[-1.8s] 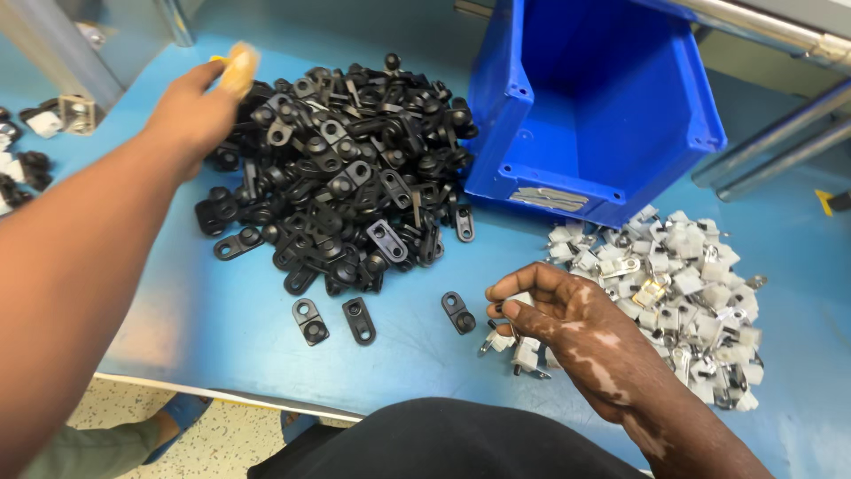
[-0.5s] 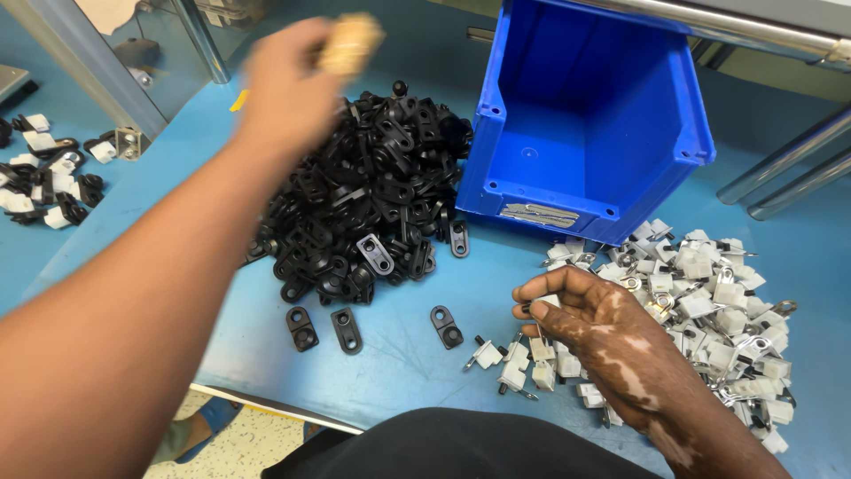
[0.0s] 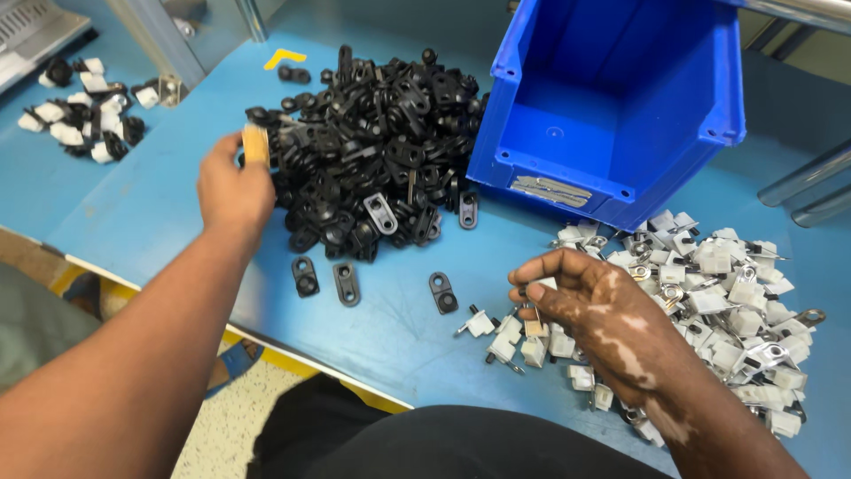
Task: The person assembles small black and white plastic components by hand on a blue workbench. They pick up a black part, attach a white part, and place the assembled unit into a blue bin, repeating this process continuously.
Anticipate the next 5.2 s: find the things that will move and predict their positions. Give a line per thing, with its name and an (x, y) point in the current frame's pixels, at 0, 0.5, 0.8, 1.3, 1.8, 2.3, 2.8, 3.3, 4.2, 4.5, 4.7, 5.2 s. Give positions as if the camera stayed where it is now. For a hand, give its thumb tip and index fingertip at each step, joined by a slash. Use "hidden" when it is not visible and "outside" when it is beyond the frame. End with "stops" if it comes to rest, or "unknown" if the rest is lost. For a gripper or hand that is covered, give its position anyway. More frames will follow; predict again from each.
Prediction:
white plastic switch with metal tab: (543, 286) (477, 173) (438, 104) (452, 104) (437, 96) (447, 15) (409, 57) (441, 156) (450, 201) (474, 180) (466, 163) (457, 150)
black oblong rubber cover: hidden hidden hidden (380, 110) (367, 77) (266, 20) (328, 58) (332, 76) (439, 201) (456, 231) (454, 208) (441, 150)
black oblong rubber cover: hidden hidden hidden (395, 95) (392, 84) outside (345, 54) hidden hidden hidden hidden hidden
left hand: (256, 148)/(249, 130) (327, 68)/(320, 53) (359, 93)/(369, 68) (363, 94)/(381, 77) (341, 71)/(360, 55) (262, 11)/(282, 8) (293, 48)/(311, 25) (292, 76)/(318, 46) (413, 186)/(442, 211) (424, 204)/(447, 169) (425, 184)/(452, 163) (428, 156)/(458, 165)
right hand: (525, 294)/(520, 288) (393, 116)/(398, 86) (388, 127)/(407, 101) (395, 113)/(414, 92) (388, 87)/(403, 78) outside (345, 42)/(369, 32) (436, 167)/(433, 154) (463, 219)/(458, 184) (469, 198)/(472, 159) (466, 183)/(479, 141) (467, 160)/(469, 119)

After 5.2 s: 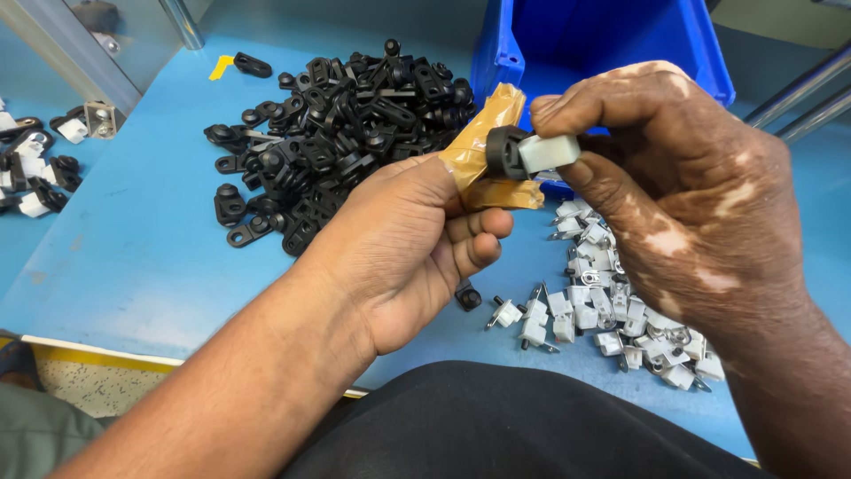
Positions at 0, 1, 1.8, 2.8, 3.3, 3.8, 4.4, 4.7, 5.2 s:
white plastic switch with metal tab: (547, 152) (590, 81) (632, 92) (642, 26) (674, 58) (635, 99) (569, 146) (583, 156) (519, 192)
black oblong rubber cover: (505, 152) (550, 94) (559, 155) (571, 105) (577, 78) (570, 89) (560, 104) (578, 115) (530, 145)
left hand: (478, 159)/(505, 163) (526, 138)/(535, 81) (530, 122)/(542, 80) (507, 117)/(518, 49) (505, 92)/(524, 23) (547, 62)/outside (541, 103)/(538, 31) (505, 135)/(529, 58) (475, 174)/(491, 107)
right hand: (558, 160)/(560, 118) (595, 100)/(601, 67) (590, 122)/(668, 59) (536, 30)/outside (626, 101)/(659, 85) (562, 113)/(610, 91) (510, 182)/(604, 111) (503, 212)/(630, 137) (469, 233)/(559, 164)

